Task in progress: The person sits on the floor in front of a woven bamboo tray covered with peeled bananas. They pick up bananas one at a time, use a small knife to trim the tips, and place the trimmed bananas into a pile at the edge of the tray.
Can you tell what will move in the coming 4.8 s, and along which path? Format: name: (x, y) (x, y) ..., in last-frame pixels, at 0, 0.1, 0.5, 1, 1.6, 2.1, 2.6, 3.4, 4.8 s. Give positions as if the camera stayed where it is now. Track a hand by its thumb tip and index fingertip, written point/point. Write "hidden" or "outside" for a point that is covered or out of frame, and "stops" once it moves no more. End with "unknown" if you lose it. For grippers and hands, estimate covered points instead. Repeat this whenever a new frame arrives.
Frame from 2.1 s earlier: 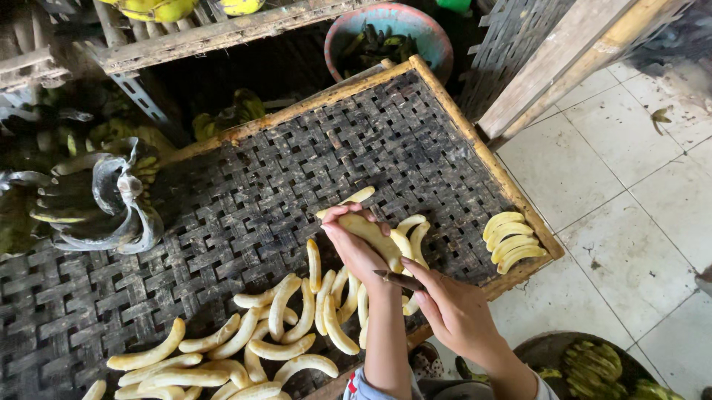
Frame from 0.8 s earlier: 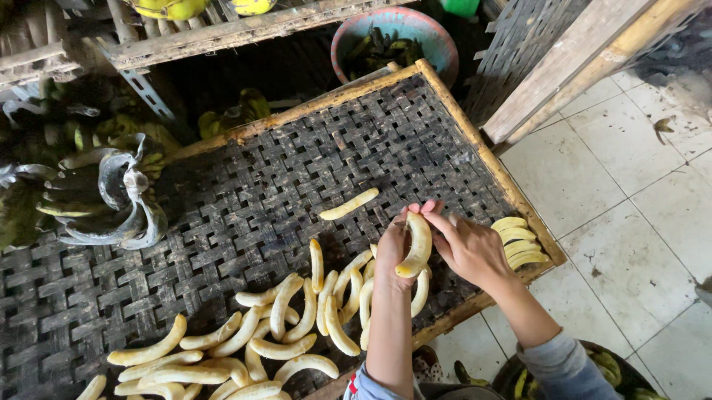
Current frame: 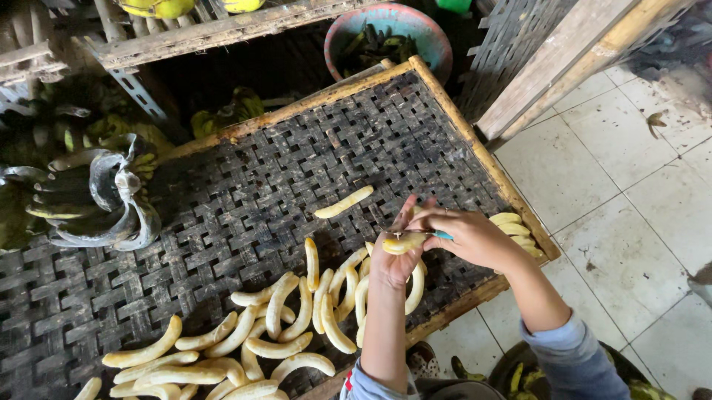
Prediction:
small knife with teal handle: (429, 233) (430, 233) (488, 190) (486, 197) (480, 198) (450, 202) (450, 203) (473, 192) (483, 235)
peeled banana half: (405, 242) (407, 242) (476, 202) (484, 212) (486, 216) (495, 211) stops
peeled banana half: hidden hidden (385, 240) (391, 241) (392, 240) (400, 235) (436, 225) (476, 210) (486, 202)
peeled banana: (416, 287) (416, 287) (416, 287) (416, 287) (416, 287) (416, 287) (416, 287) (416, 287) (430, 244)
left hand: (402, 215)/(414, 197) (401, 217)/(411, 201) (370, 223)/(369, 211) (377, 220)/(377, 209) (380, 221)/(378, 210) (382, 213)/(379, 200) (413, 207)/(381, 187) (367, 220)/(351, 213) (438, 225)/(441, 217)
right hand: (425, 247)/(414, 225) (427, 244)/(422, 226) (474, 203)/(472, 195) (478, 211)/(471, 207) (473, 216)/(470, 211) (436, 211)/(435, 215) (437, 218)/(435, 213) (476, 205)/(468, 199) (469, 256)/(499, 225)

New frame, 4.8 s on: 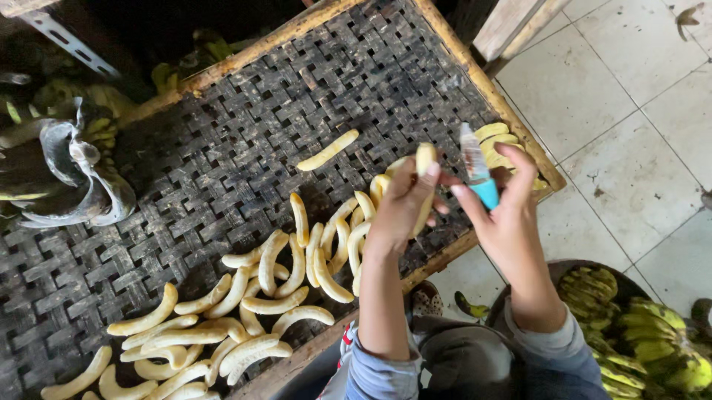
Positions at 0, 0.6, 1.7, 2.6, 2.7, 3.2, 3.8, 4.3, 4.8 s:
small knife with teal handle: (477, 172) (574, 291) (506, 192) (513, 194) (504, 180) (441, 302) (285, 364) (448, 146) (473, 172)
peeled banana: (424, 187) (370, 189) stops
left hand: (428, 165)/(432, 156) (355, 168)/(352, 153) (324, 168)/(333, 146) (320, 170)/(327, 150) (319, 171)/(326, 151) (324, 169)/(334, 152) (324, 166)/(335, 150) (321, 170)/(330, 155) (328, 166)/(337, 151)
right hand: (463, 196)/(495, 158) (541, 271)/(542, 272) (522, 205)/(528, 190) (508, 192)/(530, 176) (497, 188)/(520, 171) (496, 254)/(490, 199) (374, 180)/(378, 177) (461, 169)/(461, 141) (460, 177)/(461, 163)

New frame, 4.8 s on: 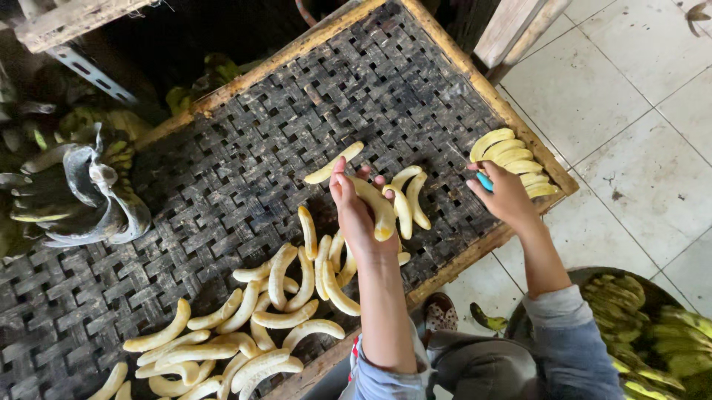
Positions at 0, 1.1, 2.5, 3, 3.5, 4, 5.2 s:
small knife with teal handle: (482, 179) (391, 237) hidden (461, 174) (473, 131) (472, 119) (463, 101)
peeled banana: (374, 203) (357, 204) (410, 202) (420, 199) (444, 145) (472, 139) (470, 128)
peeled banana half: hidden hidden hidden hidden (403, 202) (412, 200) (450, 119)
left hand: (334, 179)/(342, 163) (313, 184)/(324, 168) (390, 165)/(401, 166) (403, 167)/(424, 148) (379, 186)/(389, 172) (382, 182)/(389, 169) (380, 171)/(362, 170)
right hand: (469, 184)/(469, 170) (410, 243)/(398, 213) (422, 192)/(416, 167) (438, 187)/(434, 150) (459, 155)/(451, 139) (464, 139)/(466, 135) (449, 115)/(445, 111)

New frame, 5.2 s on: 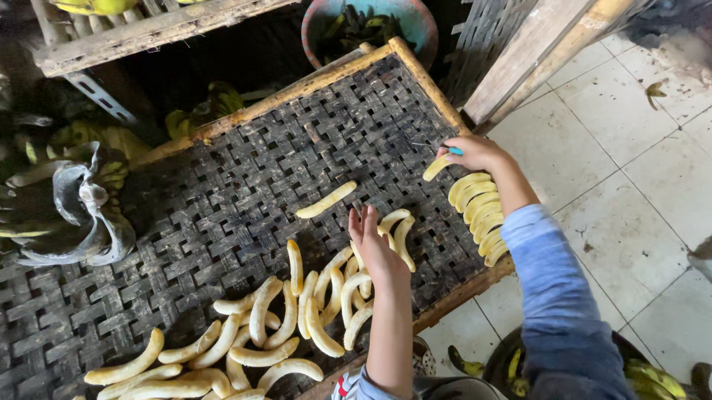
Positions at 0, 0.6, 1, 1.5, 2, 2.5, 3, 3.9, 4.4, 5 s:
small knife with teal handle: (452, 150) (470, 161) (472, 208) (458, 189) (446, 173) (462, 132) (495, 52) (490, 51) (508, 54) (435, 197)
left hand: (371, 211)/(353, 207) (372, 217)/(360, 211) (368, 217)/(359, 210) (370, 218)/(363, 210) (375, 218)/(369, 211) (379, 217)/(373, 211) (400, 211)/(397, 205) (390, 212)/(390, 208) (383, 211)/(381, 206) (351, 213)/(356, 209)
right hand: (438, 162)/(434, 157) (470, 177)/(467, 152) (489, 207)/(469, 205) (465, 186)/(457, 186) (453, 183)/(439, 170) (453, 128)/(468, 125) (500, 41)/(505, 47) (490, 64)/(508, 56) (504, 61)/(524, 62) (430, 212)/(440, 206)

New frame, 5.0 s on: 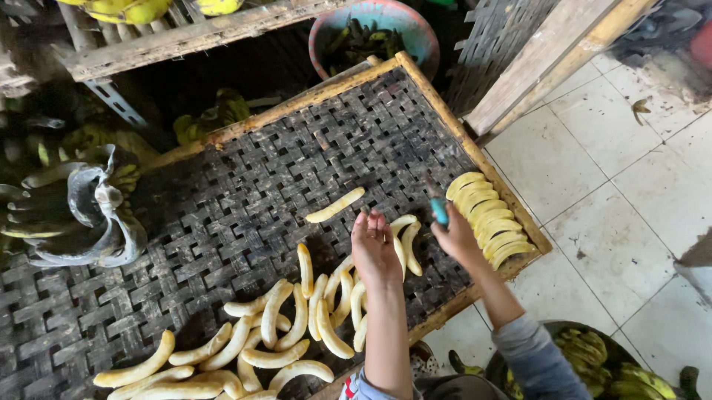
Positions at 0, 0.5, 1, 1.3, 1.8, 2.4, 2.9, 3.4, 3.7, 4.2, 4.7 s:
small knife with teal handle: (437, 204) (399, 252) (439, 217) (425, 235) (423, 261) (396, 274) (394, 261) hidden hidden hidden (419, 223)
curved peeled banana: (398, 256) (394, 259) (429, 227) (416, 233) (388, 253) (377, 265) (386, 262) (403, 263) (412, 264) (399, 274) (424, 315)
peeled banana: (409, 248) (409, 248) (409, 248) (409, 248) (409, 248) (409, 248) hidden hidden hidden hidden (410, 232)
left hand: (359, 218)/(363, 214) (353, 218)/(358, 214) (372, 208)/(376, 201) (362, 198)/(372, 173) (337, 202)/(343, 183) (321, 204)/(335, 193) (339, 197)/(353, 192) (373, 201)/(386, 201) (395, 210)/(409, 206) (385, 214)/(391, 207) (405, 230)/(401, 224)
right hand: (432, 219)/(442, 213) (398, 270)/(410, 253) (436, 240)/(420, 242) (421, 254)/(417, 255) (420, 271)/(424, 245) (409, 287)/(401, 259) (401, 268)/(394, 240) (411, 250)/(407, 223) (426, 246)/(424, 226) (419, 226)/(432, 218) (393, 238)/(414, 238)

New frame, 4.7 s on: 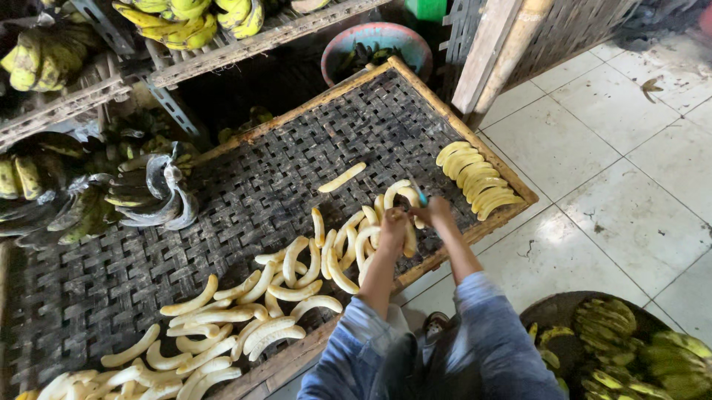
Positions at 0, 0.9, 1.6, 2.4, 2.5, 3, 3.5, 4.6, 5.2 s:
small knife with teal handle: (418, 193) (401, 245) (392, 239) (402, 216) (403, 214) (408, 203) (400, 192) (410, 243) (384, 243)
peeled banana: (412, 202) (379, 219) (381, 219) (401, 240) (405, 242) (411, 230) (399, 227) stops
peeled banana: (394, 191) (394, 191) (394, 191) (394, 191) (394, 191) (394, 191) (389, 205) (363, 210) (361, 211)
left hand: (409, 204)/(406, 200) (340, 194)/(350, 190) (359, 189)/(372, 188) (398, 194)/(409, 198) (401, 195)/(412, 198) (408, 199)/(420, 193) (372, 203)/(368, 198) (337, 195)/(338, 179) (330, 200)/(341, 192)
right hand: (396, 207)/(417, 208) (414, 255)/(413, 225) (413, 251)/(407, 224) (424, 228)/(419, 206) (426, 226)/(421, 205) (428, 211)/(429, 192) (382, 190)/(403, 181) (400, 242)/(397, 214) (400, 253)/(389, 223)

